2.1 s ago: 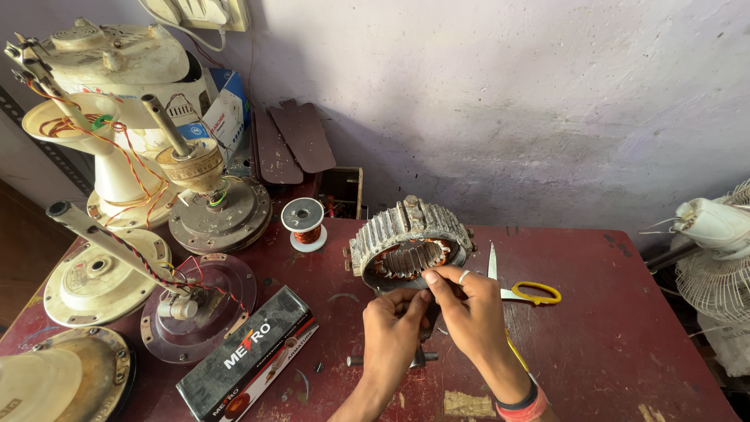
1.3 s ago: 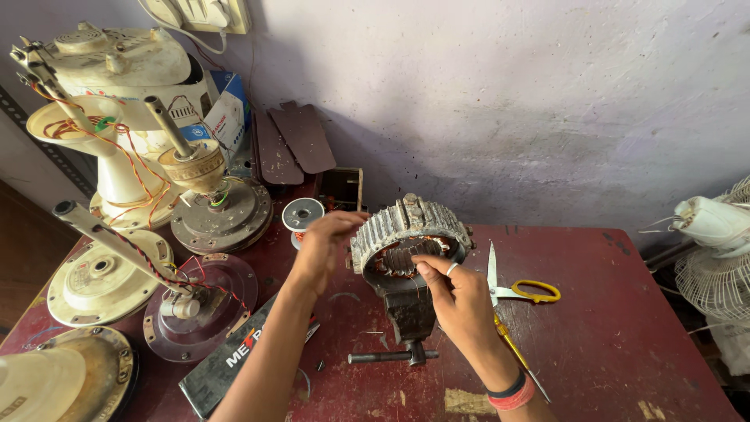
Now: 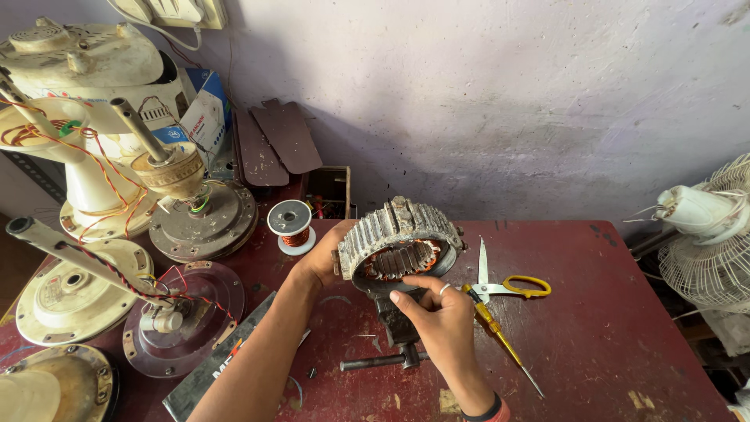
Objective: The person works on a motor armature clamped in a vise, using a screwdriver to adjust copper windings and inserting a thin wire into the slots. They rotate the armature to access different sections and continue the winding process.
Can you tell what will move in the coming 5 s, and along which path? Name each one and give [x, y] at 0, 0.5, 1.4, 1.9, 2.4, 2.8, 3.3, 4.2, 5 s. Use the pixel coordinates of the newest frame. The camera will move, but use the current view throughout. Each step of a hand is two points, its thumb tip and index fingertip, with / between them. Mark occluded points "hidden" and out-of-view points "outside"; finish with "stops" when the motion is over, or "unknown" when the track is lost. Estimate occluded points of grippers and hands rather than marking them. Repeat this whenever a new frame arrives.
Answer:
thin copper wire: [402, 273] [400, 283] [394, 279] [400, 276] [398, 275] [416, 277] [426, 286] [439, 300] [444, 323]
left hand: [367, 227]/[385, 231] [382, 232]/[391, 230] [391, 221]/[398, 220] [386, 231]/[390, 223] [384, 231]/[387, 226] [388, 228]/[393, 226] [379, 228]/[378, 216] [348, 242]/[356, 200] [405, 283]/[393, 254]
right hand: [397, 297]/[405, 283] [403, 293]/[405, 285] [395, 289]/[400, 278] [403, 285]/[406, 283] [401, 284]/[405, 284] [419, 284]/[414, 292] [430, 294]/[424, 300] [449, 313]/[443, 319] [458, 347]/[454, 351]

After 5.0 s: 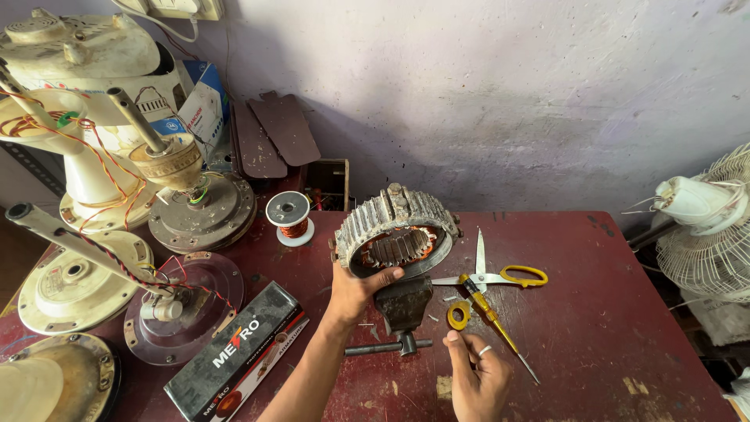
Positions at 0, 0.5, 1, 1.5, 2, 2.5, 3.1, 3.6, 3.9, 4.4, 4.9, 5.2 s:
left hand: [401, 273]/[389, 244] [410, 273]/[393, 238] [410, 272]/[392, 240] [409, 270]/[392, 240] [406, 269]/[394, 242] [405, 271]/[399, 254] [404, 267]/[397, 253] [405, 271]/[396, 255] [403, 272]/[397, 256] [400, 257]/[393, 249] [401, 268]/[396, 257] [407, 268]/[398, 254]
right hand: [454, 336]/[450, 340] [458, 342]/[454, 345] [461, 352]/[454, 362] [446, 357]/[452, 367] [416, 257]/[432, 182] [414, 258]/[417, 220] [415, 263]/[408, 232] [417, 266]/[415, 240] [417, 266]/[413, 242] [413, 260]/[411, 227] stops

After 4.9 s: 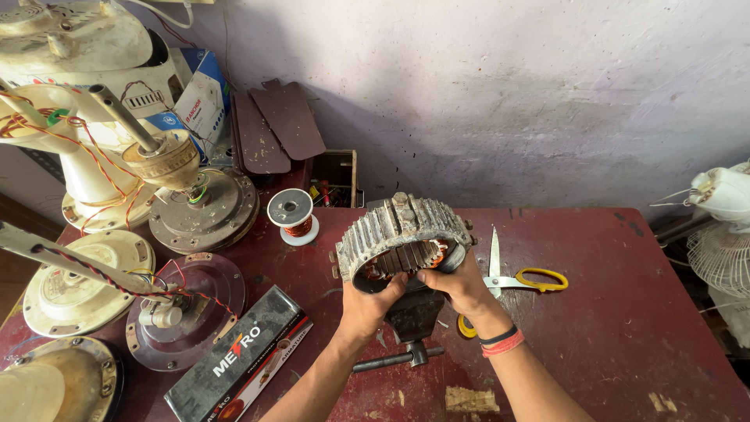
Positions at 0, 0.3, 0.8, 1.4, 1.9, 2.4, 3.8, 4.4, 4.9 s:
left hand: [408, 281]/[404, 267] [415, 281]/[405, 265] [412, 283]/[407, 264] [410, 281]/[402, 262] [408, 283]/[404, 264] [412, 281]/[405, 243] [412, 282]/[402, 251] stops
right hand: [422, 276]/[419, 240] [424, 276]/[419, 240] [421, 276]/[418, 235] [420, 273]/[420, 241] [423, 276]/[423, 250] [423, 272]/[432, 239] [422, 274]/[427, 242] [428, 296]/[458, 283] [445, 318]/[438, 311]

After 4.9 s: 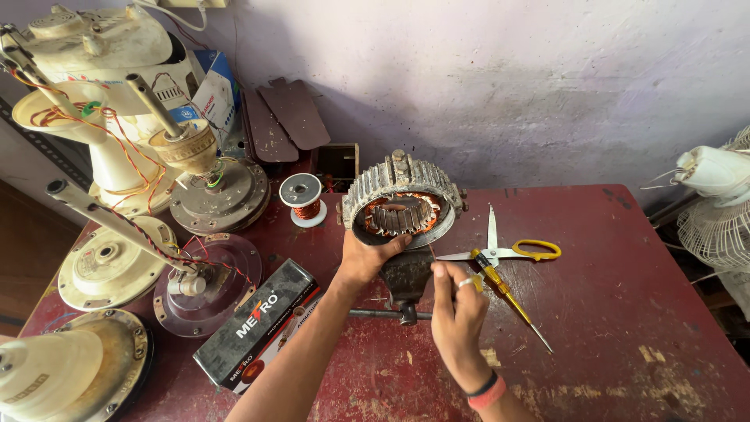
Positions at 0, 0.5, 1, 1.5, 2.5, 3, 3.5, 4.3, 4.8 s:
thin copper wire: [431, 252] [437, 313] [435, 297] stops
right hand: [439, 271]/[433, 268] [458, 390]/[453, 389] [483, 349]/[476, 345] [501, 323]/[503, 332] [448, 220]/[408, 168] [424, 239]/[410, 198] [416, 233]/[410, 207] [415, 236]/[417, 211] [414, 237]/[417, 214]

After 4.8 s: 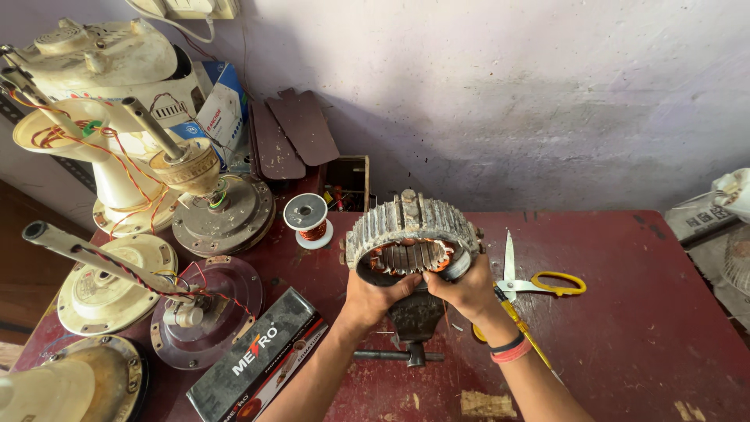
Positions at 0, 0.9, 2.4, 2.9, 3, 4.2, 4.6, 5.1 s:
yellow screwdriver: [520, 326] [520, 326] [660, 349] [506, 155] [477, 148] [503, 170] [503, 170] [492, 161]
thin copper wire: [446, 319] [438, 289] hidden hidden hidden hidden hidden hidden
right hand: [428, 277]/[431, 251] [454, 333]/[445, 335] [606, 312]/[604, 296] [460, 182]/[459, 187] [433, 192]/[437, 194] [454, 203]/[455, 204] [456, 201]/[455, 203] [446, 198]/[449, 203]

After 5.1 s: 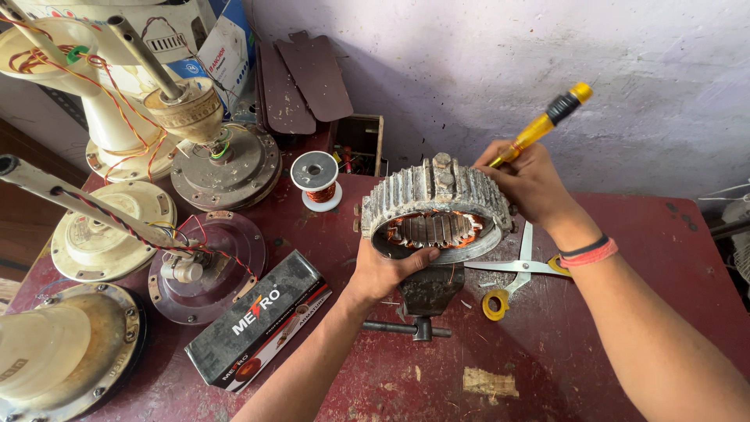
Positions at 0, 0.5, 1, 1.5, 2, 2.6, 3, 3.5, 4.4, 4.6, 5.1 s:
yellow screwdriver: [531, 134] [467, 104] [456, 111] [419, 113] [488, 117] [394, 116] [357, 146] [378, 123] [432, 106] [420, 113] [405, 113]
right hand: [476, 171]/[478, 176] [439, 159]/[447, 165] [432, 151]/[443, 162] [415, 169]/[437, 170] [466, 152]/[477, 164] [405, 168]/[403, 165] [387, 186]/[371, 175] [394, 162]/[383, 164] [426, 147]/[425, 144] [418, 159]/[418, 153] [410, 159]/[410, 157]

